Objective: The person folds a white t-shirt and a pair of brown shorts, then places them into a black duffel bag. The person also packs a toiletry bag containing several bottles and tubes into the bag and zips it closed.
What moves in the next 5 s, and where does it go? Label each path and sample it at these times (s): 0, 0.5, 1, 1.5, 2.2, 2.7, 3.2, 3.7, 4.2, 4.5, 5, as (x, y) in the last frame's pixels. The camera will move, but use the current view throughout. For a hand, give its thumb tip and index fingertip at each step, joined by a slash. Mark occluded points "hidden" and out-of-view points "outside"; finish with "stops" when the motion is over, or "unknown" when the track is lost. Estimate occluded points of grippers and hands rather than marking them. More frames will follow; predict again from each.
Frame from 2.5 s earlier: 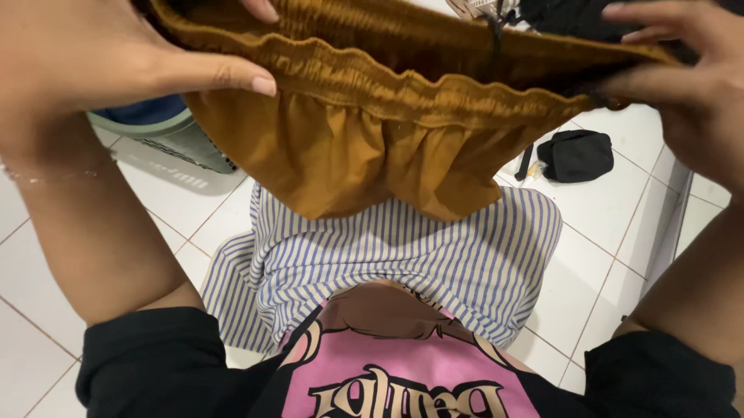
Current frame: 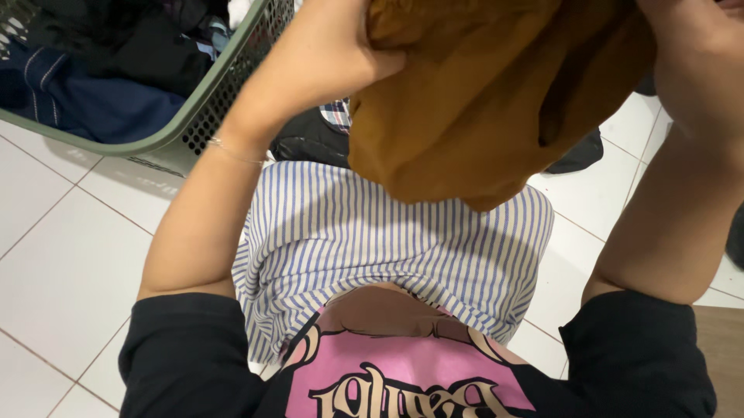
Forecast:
mustard brown shorts: (477, 93) (466, 112) (462, 57) (375, 155) (373, 149) (382, 156) (385, 161) (400, 103) (397, 139) (413, 145) (415, 89)
left hand: (411, 52)/outside (411, 42)/(415, 2) (326, 48)/(343, 42) (334, 219)/(365, 205) (355, 244)/(356, 218) (337, 157)/(303, 136) (339, 160)/(334, 116) (395, 142)/(374, 80) (351, 111)/(383, 102) (363, 123)/(399, 115) outside

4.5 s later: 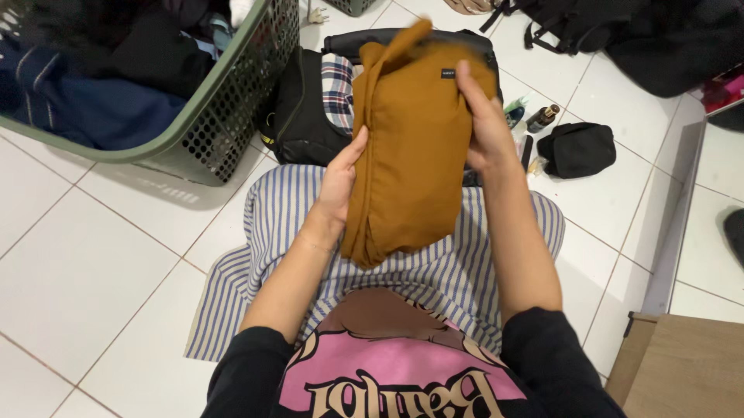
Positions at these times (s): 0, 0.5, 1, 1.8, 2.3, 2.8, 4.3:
mustard brown shorts: (413, 151) (414, 96) (414, 99) (368, 168) (370, 162) (366, 161) (369, 151)
left hand: (363, 130)/(398, 121) (385, 9)/outside (360, 121)/(355, 72) (338, 237)/(341, 224) (340, 220)/(323, 201) (352, 225)/(349, 218) (362, 206)/(349, 167)

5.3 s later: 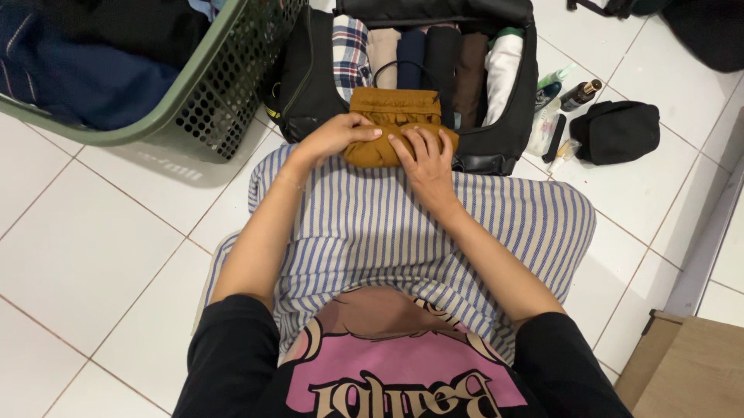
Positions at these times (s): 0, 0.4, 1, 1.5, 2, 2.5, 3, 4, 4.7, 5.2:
mustard brown shorts: (395, 128) (390, 149) (355, 202) (343, 201) (333, 202) (353, 206) (390, 205) (412, 195) (440, 156) (475, 76)
left hand: (376, 131)/(373, 134) (371, 207)/(361, 150) (333, 240)/(327, 210) (324, 186)/(305, 188) (314, 180)/(298, 171) (362, 211)/(324, 183) (400, 198)/(388, 154) (412, 202)/(407, 144) (459, 168)/(426, 118) (496, 62)/(474, 63)
right hand: (406, 158)/(392, 135) (404, 180)/(386, 159) (362, 234)/(350, 211) (352, 216)/(362, 186) (342, 229)/(350, 189) (354, 210)/(346, 203) (409, 195)/(386, 195) (434, 221)/(421, 190) (419, 200)/(457, 144) (474, 92)/(501, 65)

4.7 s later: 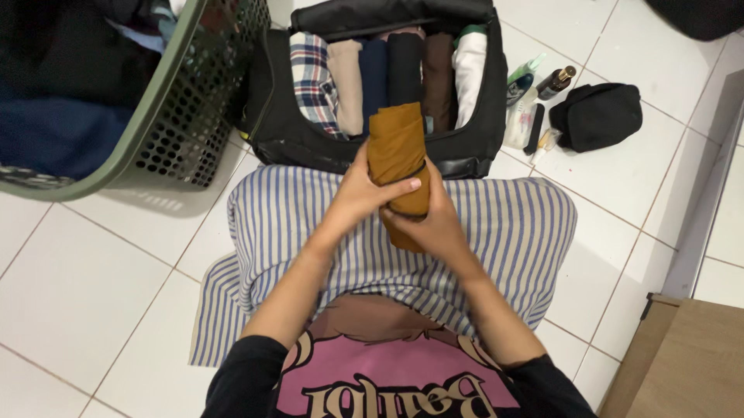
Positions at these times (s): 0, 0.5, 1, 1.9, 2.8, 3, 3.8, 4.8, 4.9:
mustard brown shorts: (400, 168) (438, 78) (444, 55) (435, 52) (438, 72) stops
black toiletry pouch: (598, 116) (598, 116) (598, 116) (598, 116) (609, 117) (602, 119) (661, 101) (382, 151) (379, 150)
left hand: (419, 179)/(385, 131) (457, 62)/(438, 64) (435, 91)/(435, 56) (419, 91)/(433, 60) (568, 126)/(578, 113) (556, 124)/(564, 111) (629, 113)/(645, 87) (339, 172)/(322, 147) (345, 178)/(312, 149)
right hand: (384, 215)/(417, 155) (438, 94)/(462, 65) (438, 96)/(460, 63) (421, 100)/(426, 70) (583, 140)/(607, 120) (563, 144)/(585, 122) (618, 141)/(638, 122) (441, 180)/(443, 168) (430, 177)/(453, 159)

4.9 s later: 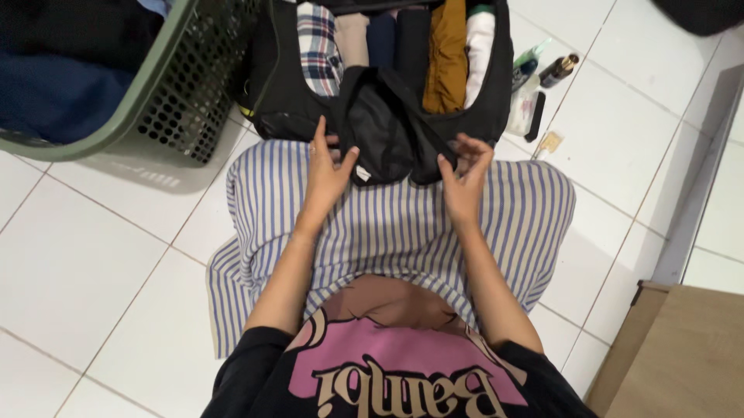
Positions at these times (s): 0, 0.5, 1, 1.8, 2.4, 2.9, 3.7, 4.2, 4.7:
black toiletry pouch: (389, 128) (388, 139) (412, 95) (412, 61) stops
dark teal bottle: (524, 73) (524, 73) (524, 73) (524, 73) (526, 75) (542, 58) (522, 59) (516, 61) (504, 48)
green pump bottle: (529, 57) (529, 57) (529, 57) (529, 57) (529, 57) (529, 57) (529, 57) (529, 57) (569, 29)
left hand: (354, 154)/(322, 124) (368, 87)/(361, 79) (334, 31)/(330, 32) (398, 64)/(408, 41) (478, 93)/(488, 82) (515, 103)/(525, 49) (535, 76)/(528, 37) (534, 74)/(521, 39) (522, 63)/(507, 32)
right hand: (441, 154)/(464, 137) (378, 88)/(397, 75) (500, 39)/(490, 51) (466, 62)/(466, 45) (511, 78)/(534, 74) (529, 56)/(555, 59) (581, 47)/(578, 47) (531, 76)/(542, 46) (572, 45)/(582, 25)

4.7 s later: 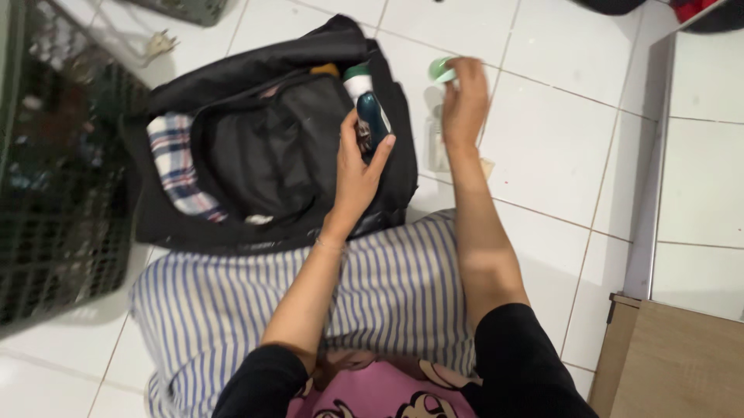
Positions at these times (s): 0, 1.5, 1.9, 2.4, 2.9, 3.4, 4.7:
dark teal bottle: (371, 121) (219, 181) (235, 196) stops
green pump bottle: (442, 71) (252, 190) (264, 194) stops
clear plastic case: (438, 149) (438, 149) (438, 145) (437, 141) (444, 135) (446, 144) (228, 175)
slim black stick: (458, 144) (458, 144) (457, 146) (455, 148) (460, 139) (463, 144) (275, 151)
left hand: (390, 138)/(365, 109) (229, 183)/(203, 174) (369, 178)/(367, 159) (448, 161)/(429, 132) (454, 156)/(423, 130) (453, 159)/(433, 149) (246, 188)/(202, 162)
right hand: (450, 87)/(449, 68) (236, 164)/(235, 136) (405, 102)/(395, 88) (465, 153)/(467, 138) (456, 155)/(471, 140) (461, 151)/(469, 145) (287, 167)/(290, 143)

